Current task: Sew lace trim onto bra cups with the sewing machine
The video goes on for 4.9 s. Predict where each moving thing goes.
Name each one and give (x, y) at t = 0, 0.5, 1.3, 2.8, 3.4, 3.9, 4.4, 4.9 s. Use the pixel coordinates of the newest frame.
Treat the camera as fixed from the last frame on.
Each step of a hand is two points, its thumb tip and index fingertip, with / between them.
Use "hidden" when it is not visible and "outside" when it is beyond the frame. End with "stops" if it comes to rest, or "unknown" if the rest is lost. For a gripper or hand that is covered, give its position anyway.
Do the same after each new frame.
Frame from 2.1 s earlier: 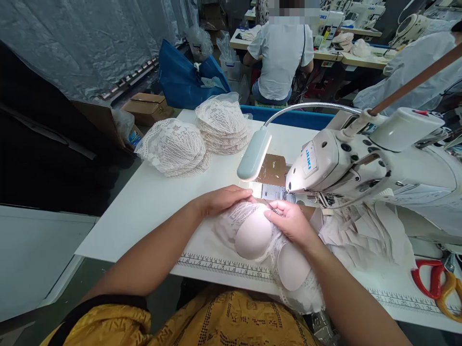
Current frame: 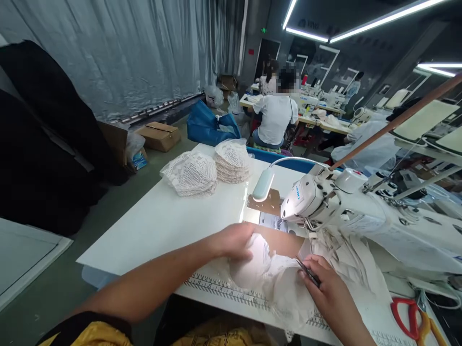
pale pink bra cup with sewn lace: (250, 263) (202, 197) (200, 165) hidden hidden hidden hidden hidden
pale pink bra cup with sewn lace: (290, 292) (213, 206) hidden hidden hidden hidden hidden hidden
black thread snips: (309, 273) (242, 204) hidden hidden hidden (325, 292) stops
bra cup with white lace overlay: hidden hidden hidden (323, 295) (258, 282) (272, 292) (259, 275) (262, 291)
bra cup with white lace overlay: hidden hidden hidden (356, 315) (252, 289) (266, 301) (235, 250) (255, 238)
left hand: (251, 257)/(251, 242) (184, 193)/(189, 189) (203, 171)/(201, 154) (340, 283)/(348, 268) (261, 259)/(258, 244) (274, 260)/(269, 263) (235, 224)/(233, 228) (258, 262)/(262, 259)
right hand: (300, 270)/(300, 276) (236, 205)/(231, 196) (265, 244)/(247, 231) (312, 280)/(304, 270) (300, 285)/(292, 272) (290, 267)/(276, 266) (274, 250)/(267, 250) (279, 278)/(266, 267)

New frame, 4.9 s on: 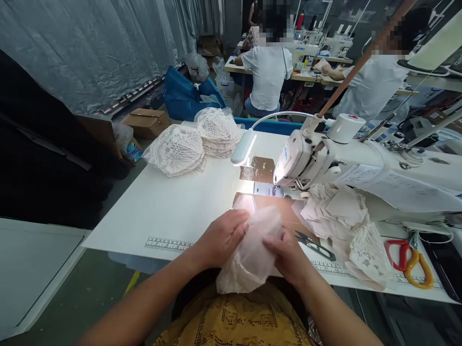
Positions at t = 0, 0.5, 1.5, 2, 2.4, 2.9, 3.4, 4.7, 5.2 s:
bra cup with white lace overlay: (251, 252) (252, 259) (254, 275) (259, 248) (261, 238) (252, 250) (251, 251) (231, 183) (260, 209)
bra cup with white lace overlay: (241, 207) (194, 207) (187, 202) stops
left hand: (247, 228)/(253, 225) (195, 211)/(204, 201) (249, 275)/(262, 242) (246, 251)/(252, 241) (263, 256)/(266, 235) (247, 263)/(253, 226) (254, 246)/(256, 240) (253, 190)/(248, 198) (273, 206)/(271, 211)

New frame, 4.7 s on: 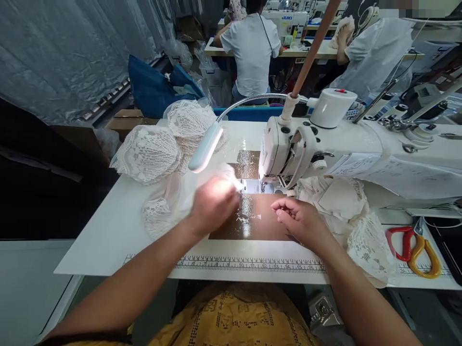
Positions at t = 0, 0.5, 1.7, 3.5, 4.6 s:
bra cup with white lace overlay: (209, 187) (246, 211) (243, 190) (151, 217) (151, 217)
bra cup with white lace overlay: (160, 209) (160, 209) (160, 209) (262, 226) (245, 267)
left hand: (233, 192)/(230, 202) (260, 207)/(259, 211) (255, 192)/(260, 187) (208, 267)/(209, 221) (223, 265)/(227, 268)
right hand: (280, 212)/(273, 212) (273, 211)/(263, 212) (275, 207)/(261, 196) (241, 273)/(237, 264) (254, 244)/(249, 237)

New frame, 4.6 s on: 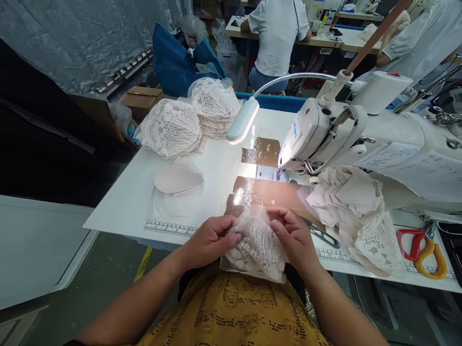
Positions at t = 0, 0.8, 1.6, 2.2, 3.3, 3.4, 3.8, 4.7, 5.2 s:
bra cup with white lace overlay: (255, 245) (258, 250) (257, 244) (251, 246) (253, 244) (253, 245) (232, 202) (254, 189) (255, 180)
left hand: (242, 236)/(244, 240) (229, 243)/(234, 247) (241, 242)/(240, 235) (249, 249)/(250, 241) (255, 225)/(257, 230) (257, 224)/(255, 232) (225, 175)/(222, 183) (275, 189)/(275, 192) (274, 183)/(279, 181)
right hand: (273, 221)/(267, 215) (271, 244)/(278, 248) (281, 238)/(285, 240) (252, 237)/(253, 240) (258, 220)/(260, 224) (260, 220)/(261, 224) (280, 204)/(275, 202) (286, 195)/(276, 194) (289, 191)/(277, 183)

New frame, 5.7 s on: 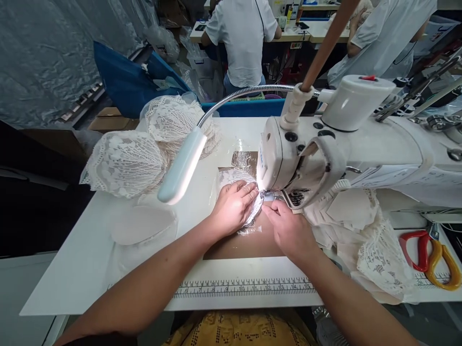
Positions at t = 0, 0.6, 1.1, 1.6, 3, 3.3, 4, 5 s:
bra cup with white lace overlay: (240, 197) (233, 256) (237, 249) (237, 244) (243, 229) (239, 220) (234, 219) (231, 216)
left hand: (254, 202)/(260, 194) (235, 234)/(252, 231) unknown
right hand: (281, 217)/(262, 205) (274, 225)/(258, 221) (270, 227)/(259, 227) (271, 227)/(260, 227) (278, 218)/(264, 211) (284, 217)/(271, 212) (285, 243)/(268, 239) (284, 240)/(265, 231)

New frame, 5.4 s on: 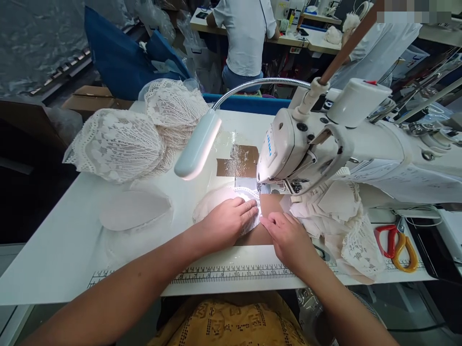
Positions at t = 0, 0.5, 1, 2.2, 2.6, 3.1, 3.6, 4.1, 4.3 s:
bra cup with white lace overlay: (229, 207) (229, 205) (231, 191) (230, 183) (238, 218) (238, 218) (238, 212) (237, 206) (237, 206)
left hand: (245, 221)/(258, 211) (245, 219)/(257, 209) (240, 202)/(255, 194) (242, 196)/(253, 187) (254, 210)/(252, 205) (254, 218)/(258, 207) (252, 211)/(259, 205) (254, 213)/(254, 214) (250, 210)/(251, 212)
right hand: (279, 230)/(261, 222) (278, 229)/(262, 224) (272, 214)/(260, 209) (271, 205)/(258, 194) (273, 205)/(261, 196) (272, 208)/(259, 200) stops

